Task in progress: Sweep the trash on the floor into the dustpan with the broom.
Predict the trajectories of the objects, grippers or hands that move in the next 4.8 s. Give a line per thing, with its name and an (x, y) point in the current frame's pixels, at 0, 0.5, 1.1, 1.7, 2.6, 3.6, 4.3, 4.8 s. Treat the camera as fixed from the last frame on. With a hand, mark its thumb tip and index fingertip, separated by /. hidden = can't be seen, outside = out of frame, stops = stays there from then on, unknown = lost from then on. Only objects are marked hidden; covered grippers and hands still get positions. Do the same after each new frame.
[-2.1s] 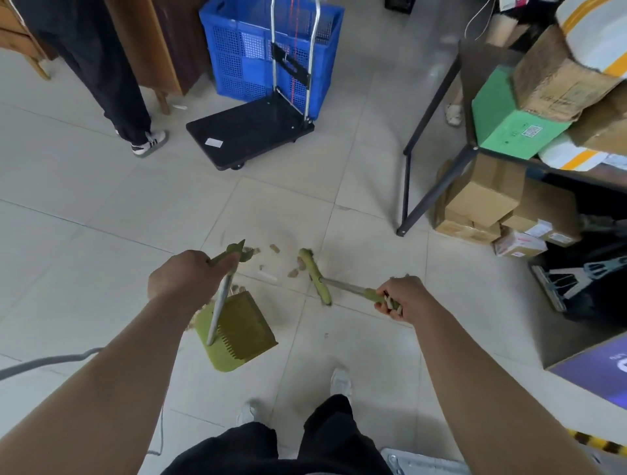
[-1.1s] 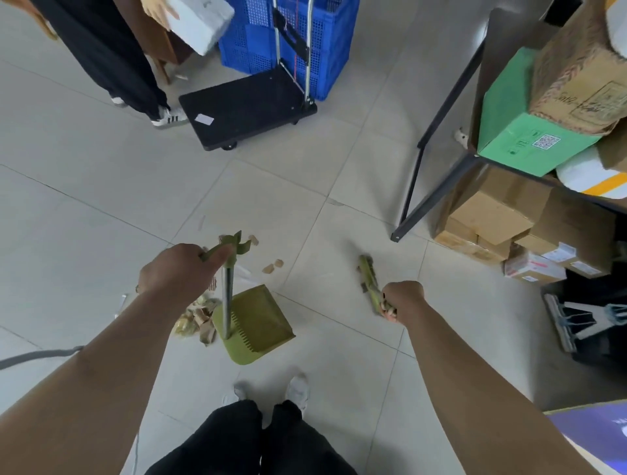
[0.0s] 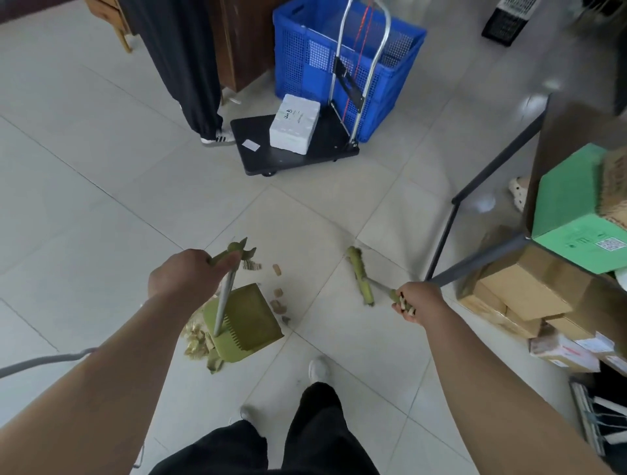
green broom with metal handle: (370, 282) (364, 236) (272, 268) (303, 299) (168, 365) (238, 242) (149, 257) (86, 267)
green long-handled dustpan: (240, 318) (274, 292) (229, 328) (159, 424) outside (111, 367) (104, 359) (77, 394)
pile of cardboard and paper scraps: (201, 341) (201, 341) (201, 341) (201, 341) (171, 342) (129, 298) (111, 289) (199, 322)
left hand: (238, 251)/(206, 284) (240, 236)/(222, 274) (179, 273)/(166, 323) (108, 355)/(87, 413) outside (36, 325)/(21, 387) (4, 327)/(15, 390) outside
right hand: (403, 300)/(401, 299) (382, 245)/(379, 244) (300, 266)/(299, 263) (346, 297)/(340, 297) (204, 336)/(190, 336) (250, 236)/(244, 234) (185, 229)/(177, 224) (126, 249)/(123, 251)

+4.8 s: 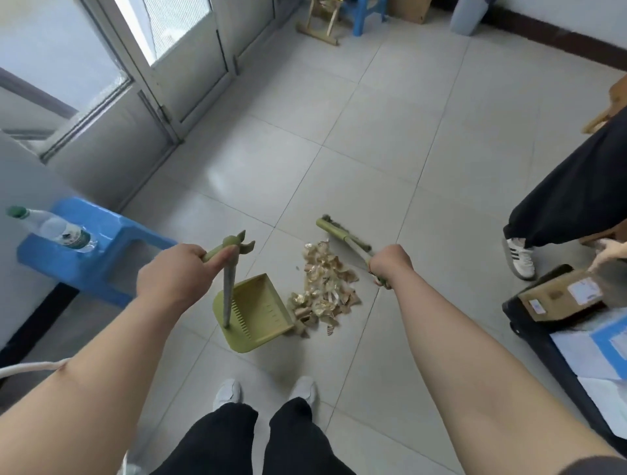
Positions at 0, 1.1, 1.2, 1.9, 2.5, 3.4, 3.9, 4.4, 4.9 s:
green broom with metal handle: (353, 244) (318, 339) (323, 358) (339, 407) (376, 330) (387, 302) (371, 344) (381, 322) (337, 282)
green long-handled dustpan: (249, 309) (159, 444) (152, 459) (181, 450) (254, 383) (315, 321) (312, 336) (291, 348) (267, 341)
pile of cardboard and paper scraps: (323, 290) (323, 290) (323, 290) (323, 290) (323, 290) (341, 296) (324, 329) (307, 346) (276, 333)
left hand: (238, 245)/(204, 277) (160, 353)/(132, 378) (155, 368)/(128, 390) (184, 378)/(160, 401) (246, 334)/(226, 357) (300, 285)/(285, 306) (301, 291)/(286, 311) (270, 306)/(255, 333) (242, 313)/(232, 340)
right hand: (378, 268)/(376, 266) (369, 386)/(366, 389) (368, 410)/(371, 412) (390, 473)/(383, 473) (425, 381)/(420, 380) (424, 341)/(425, 344) (433, 392)/(430, 400) (456, 359)/(451, 357) (382, 303)/(378, 302)

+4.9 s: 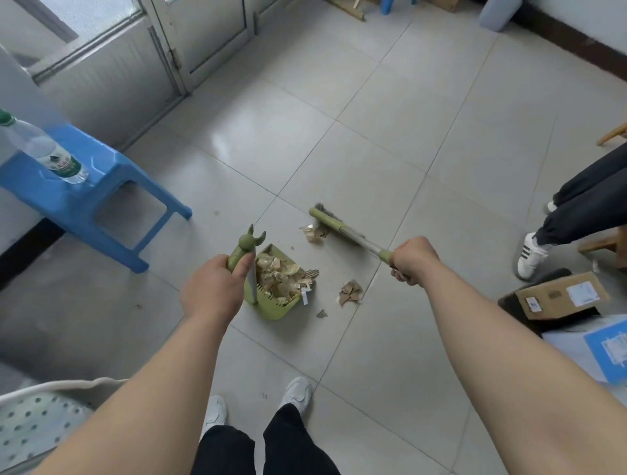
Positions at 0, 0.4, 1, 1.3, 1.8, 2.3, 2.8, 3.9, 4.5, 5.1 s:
green broom with metal handle: (353, 235) (337, 260) (352, 280) (368, 303) (311, 346) (282, 370) (326, 322) (264, 326) (250, 268) (213, 324)
green long-handled dustpan: (270, 284) (279, 278) (256, 293) (233, 315) (240, 323) (232, 338) (214, 339) (195, 337) (161, 317) (150, 332)
pile of cardboard and paper scraps: (281, 277) (287, 270) (280, 280) (272, 299) (286, 307) (276, 317) (269, 310) (257, 307) (232, 297) (229, 300)
left hand: (247, 249)/(232, 278) (247, 244)/(235, 270) (235, 251)/(215, 276) (217, 274)/(192, 292) (235, 287)/(209, 299) (216, 294)/(196, 310) (186, 305)/(168, 328) (158, 299)/(150, 324) (122, 291)/(112, 319) (120, 291)/(108, 322)
right hand: (399, 262)/(395, 260) (392, 302)/(386, 308) (429, 332)/(423, 323) (415, 365)/(411, 361) (335, 405)/(337, 404) (359, 430)/(355, 419) (380, 371)/(383, 364) (351, 355)/(353, 356) (287, 306)/(285, 304) (298, 384)/(299, 379)

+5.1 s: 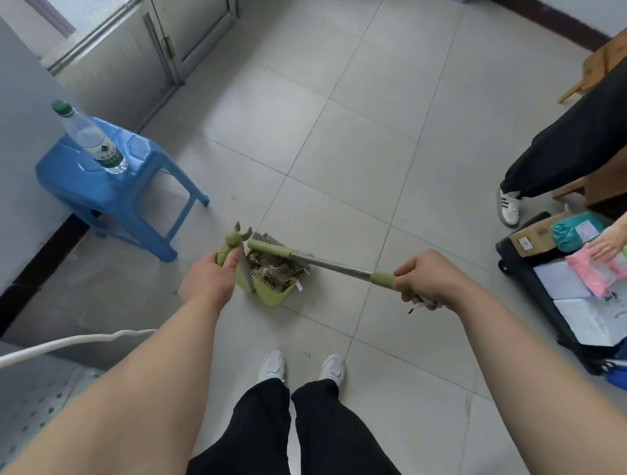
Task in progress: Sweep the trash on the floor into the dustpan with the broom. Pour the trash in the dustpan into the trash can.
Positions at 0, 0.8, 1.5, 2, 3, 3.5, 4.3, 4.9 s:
green broom with metal handle: (318, 261) (333, 276) (404, 314) (332, 360) (418, 200) (509, 27) outside outside
green long-handled dustpan: (265, 275) (267, 281) (287, 327) (280, 342) (308, 197) (389, 34) outside outside
pile of cardboard and paper scraps: (274, 268) (277, 279) (299, 324) (292, 341) (329, 189) (410, 29) outside outside
left hand: (237, 244)/(229, 272) (238, 257)/(224, 278) (257, 300)/(240, 318) (257, 297)/(240, 316) (229, 150)/(226, 189) outside/(294, 50) outside outside
right hand: (404, 290)/(400, 290) (375, 316)/(368, 316) (452, 346)/(451, 349) (378, 405)/(371, 397) (531, 289)/(536, 269) (588, 110)/(591, 97) outside outside

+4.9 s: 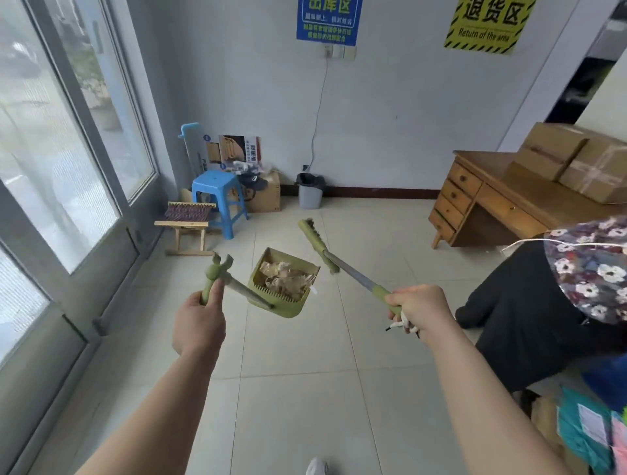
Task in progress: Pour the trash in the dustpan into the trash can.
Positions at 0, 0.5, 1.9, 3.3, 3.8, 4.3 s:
green broom with metal handle: (345, 266) (355, 199) (364, 131) (346, 116) stops
green long-handled dustpan: (276, 286) (313, 210) (336, 131) (328, 122) (326, 125) (325, 127)
pile of cardboard and paper scraps: (285, 278) (320, 206) (339, 128) (328, 120) (325, 123) (323, 125)
left hand: (213, 279)/(213, 312) (270, 200)/(270, 223) (316, 124)/(317, 137) (302, 125)/(306, 128) (300, 132)/(306, 130) (299, 136)/(306, 133)
right hand: (387, 304)/(388, 310) (383, 222)/(383, 223) (375, 139)/(377, 139) (358, 118)/(358, 118) stops

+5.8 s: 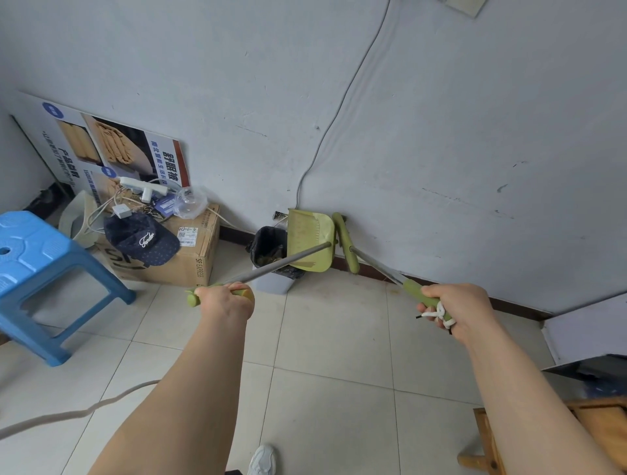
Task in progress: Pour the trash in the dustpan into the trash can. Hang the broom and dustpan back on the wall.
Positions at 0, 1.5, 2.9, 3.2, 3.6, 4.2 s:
green broom with metal handle: (375, 264) (429, 257) (616, 173) outside (609, 121) (622, 118)
green long-handled dustpan: (306, 245) (307, 257) (510, 223) (524, 184) (509, 170) (525, 169)
left hand: (197, 284)/(219, 284) (311, 181)/(303, 200) (553, 175)/(540, 183) (581, 174)/(552, 158) (586, 161)/(547, 146) (585, 153)/(561, 144)
right hand: (420, 293)/(424, 297) (506, 284)/(503, 287) outside outside outside outside

